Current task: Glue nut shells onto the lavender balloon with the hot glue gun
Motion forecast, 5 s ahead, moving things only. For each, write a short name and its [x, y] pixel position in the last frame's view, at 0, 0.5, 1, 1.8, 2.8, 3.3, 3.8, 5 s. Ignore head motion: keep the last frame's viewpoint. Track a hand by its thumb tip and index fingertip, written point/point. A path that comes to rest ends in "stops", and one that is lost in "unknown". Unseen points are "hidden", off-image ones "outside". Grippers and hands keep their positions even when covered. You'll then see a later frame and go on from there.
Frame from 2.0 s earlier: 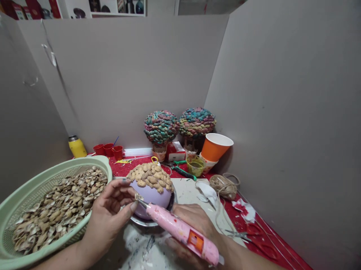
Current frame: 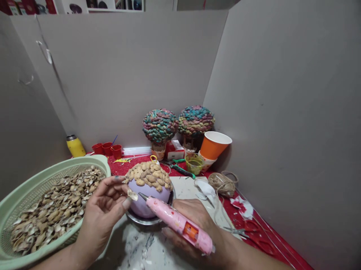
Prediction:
pink hot glue gun: [177, 221] [159, 249] [158, 247] stops
lavender balloon partly covered in shells: [148, 187] [148, 187] [148, 187] [148, 187] [148, 187] [148, 187] [151, 195] [152, 197]
nut shell: [133, 196] [95, 187] [73, 189] [126, 192] hidden hidden hidden hidden
left hand: [128, 198]/[121, 182] [90, 191]/[80, 175] [65, 193]/[54, 179] [123, 200]/[124, 186] [132, 203]/[144, 195] [129, 201]/[137, 190] [134, 180]/[137, 169] [139, 189]/[138, 175]
right hand: [164, 228]/[178, 234] [165, 252]/[179, 254] [175, 260]/[167, 244] [156, 195]/[147, 160] [158, 192]/[148, 164] [159, 191]/[149, 163] [162, 188]/[151, 162] [149, 198]/[148, 197]

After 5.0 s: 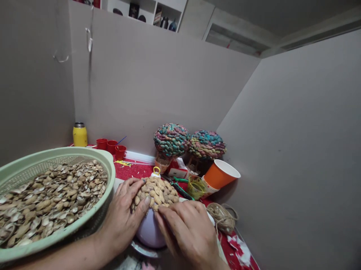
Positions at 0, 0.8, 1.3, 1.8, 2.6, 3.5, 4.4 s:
left hand: [145, 198]/[144, 183] [147, 199]/[144, 184] [146, 199]/[144, 184] [146, 199]/[144, 184] [151, 204]/[146, 179] [153, 204]/[148, 181] [145, 196]/[148, 181]
right hand: [160, 213]/[158, 211] [162, 214]/[160, 218] [161, 213]/[158, 217] [163, 211]/[159, 214] [168, 202]/[164, 179] [165, 206]/[162, 180] [161, 211]/[160, 180]

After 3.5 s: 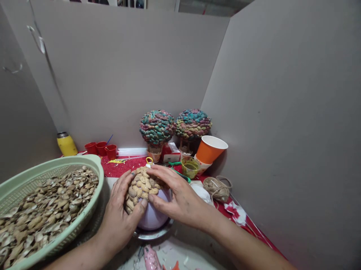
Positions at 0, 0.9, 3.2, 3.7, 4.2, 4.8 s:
pink hot glue gun: [152, 259] [152, 259] [238, 201] [191, 179] [200, 182] [192, 183]
lavender balloon partly covered in shells: [148, 199] [147, 199] [138, 204] [147, 198] [150, 200] [147, 198]
left hand: [141, 197]/[134, 176] [131, 191]/[135, 176] unknown
right hand: [152, 196]/[145, 172] [149, 201]/[144, 173] [211, 215]/[203, 219] [176, 183]/[168, 176] [187, 188]/[177, 174] [179, 188]/[171, 178]

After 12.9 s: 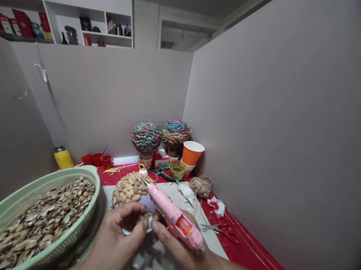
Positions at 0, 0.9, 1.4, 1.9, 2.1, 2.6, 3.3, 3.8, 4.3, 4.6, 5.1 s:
pink hot glue gun: [171, 212] [166, 211] [172, 209] [183, 214] [181, 211] [170, 210] [179, 209] [179, 216] [174, 232] [173, 220] [193, 204]
nut shell: [149, 219] [149, 222] [150, 225] [143, 216] [147, 220] [149, 219] [147, 213] [150, 222] [150, 232] [152, 233] [146, 219]
left hand: [150, 221]/[149, 219] [150, 230]/[147, 223] [150, 227]/[149, 224] [144, 217]/[144, 217] [147, 222]/[144, 216] [150, 219]/[147, 215] [146, 216]/[145, 210] [145, 218]/[146, 218] [150, 226]/[151, 222] [155, 234]/[150, 228] [147, 222]/[143, 219]
right hand: [156, 225]/[156, 231] [153, 222]/[159, 235] [153, 219]/[151, 234] [158, 219]/[156, 234] [160, 219]/[158, 232] [154, 218]/[156, 232] [158, 215]/[154, 216] [154, 220]/[153, 222] [157, 233]/[160, 234] [158, 220]/[167, 228] [175, 205]/[174, 211]

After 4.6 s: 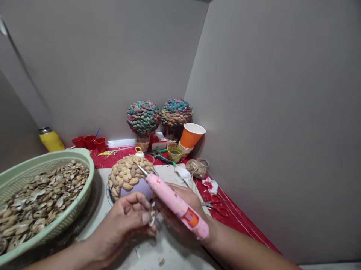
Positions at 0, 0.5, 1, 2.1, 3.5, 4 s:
pink hot glue gun: [174, 204] [195, 188] [185, 223] [177, 230] [176, 226] [176, 227]
nut shell: [152, 218] [144, 203] [142, 202] [139, 199] stops
left hand: [154, 220]/[149, 213] [145, 205]/[141, 203] [141, 201]/[139, 195] [139, 199]/[133, 193] [137, 200]/[132, 191] [136, 198]/[131, 189]
right hand: [158, 205]/[166, 212] [175, 189]/[173, 194] [171, 228]/[175, 227] [163, 241]/[172, 237] [163, 230]/[174, 231] [162, 228]/[173, 231]

